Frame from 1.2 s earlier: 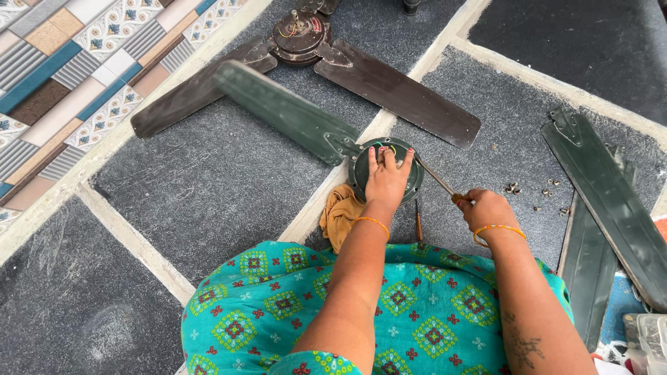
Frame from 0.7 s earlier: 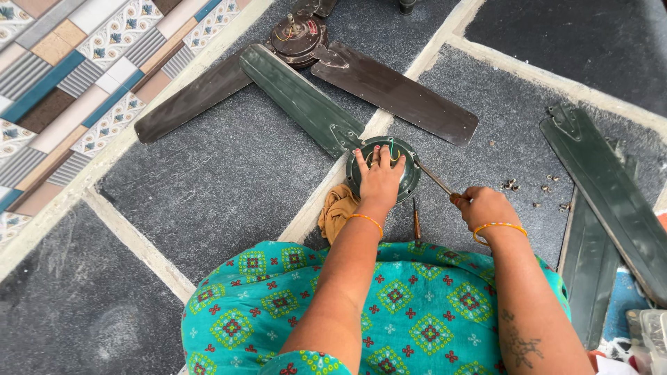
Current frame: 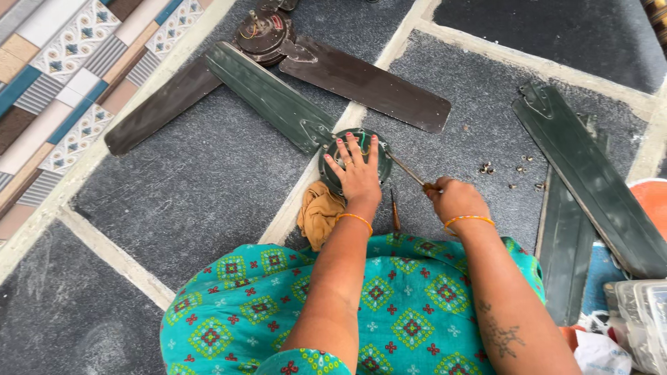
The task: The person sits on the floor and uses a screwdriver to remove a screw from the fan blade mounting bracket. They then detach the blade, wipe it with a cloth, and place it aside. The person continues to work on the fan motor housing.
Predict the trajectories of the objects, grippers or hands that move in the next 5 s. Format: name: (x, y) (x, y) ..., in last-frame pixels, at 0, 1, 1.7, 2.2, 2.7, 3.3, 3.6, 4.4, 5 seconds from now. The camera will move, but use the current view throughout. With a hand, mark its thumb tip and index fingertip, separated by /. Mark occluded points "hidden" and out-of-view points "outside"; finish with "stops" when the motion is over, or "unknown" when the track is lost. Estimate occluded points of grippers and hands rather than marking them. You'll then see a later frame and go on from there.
green fan motor with one blade attached: (348, 159) (334, 143) (341, 142) stops
large yellow-handled screwdriver: (419, 180) (430, 168) (436, 167) (441, 190) stops
detached green fan blade: (592, 179) (592, 179) (592, 179) (635, 167) (613, 165) (630, 156) (555, 161) (238, 186) (182, 203)
left hand: (370, 183)/(373, 135) (352, 156)/(369, 121) (331, 182)/(302, 146) (273, 195)/(222, 177) (269, 196)/(221, 173) (279, 192)/(228, 168) (276, 194)/(223, 173) (155, 202)/(176, 188) (119, 230)/(129, 218)
right hand: (429, 191)/(434, 190) (443, 182)/(445, 179) (448, 185)/(453, 177) (603, 196)/outside (632, 273)/outside (655, 243)/outside unknown

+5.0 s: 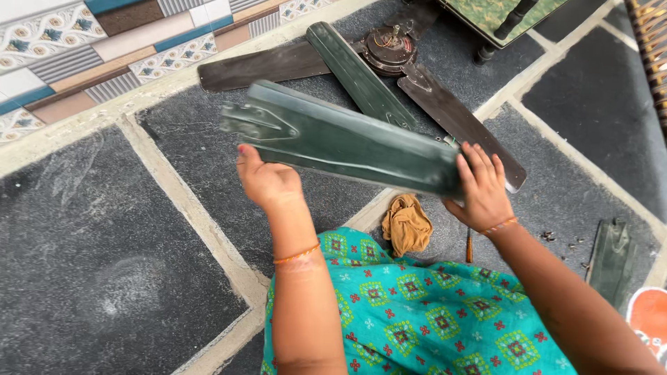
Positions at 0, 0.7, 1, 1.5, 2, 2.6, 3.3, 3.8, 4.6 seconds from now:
detached green fan blade: (349, 143) (306, 121) (383, 121) (433, 161) (420, 140) (430, 142) (432, 138) (441, 162) (444, 143)
tan cloth: (406, 224) (410, 223) (465, 175) (451, 94) (440, 142) (422, 207) (494, 149) (373, 110) (380, 121)
left hand: (242, 147)/(246, 139) (252, 155)/(251, 159) (331, 142)/(325, 143) (377, 141)/(369, 141) (361, 143)/(357, 138) (366, 143)/(358, 137) (383, 142)/(379, 126) (319, 166)/(351, 103) (357, 135)/(358, 96)
right hand: (445, 205)/(462, 156) (417, 241)/(419, 221) (461, 189)/(489, 160) (460, 96)/(468, 71) (443, 135)/(442, 124) (423, 205)/(429, 198) (504, 164)/(516, 147) (366, 162)/(371, 112) (386, 149)/(396, 114)

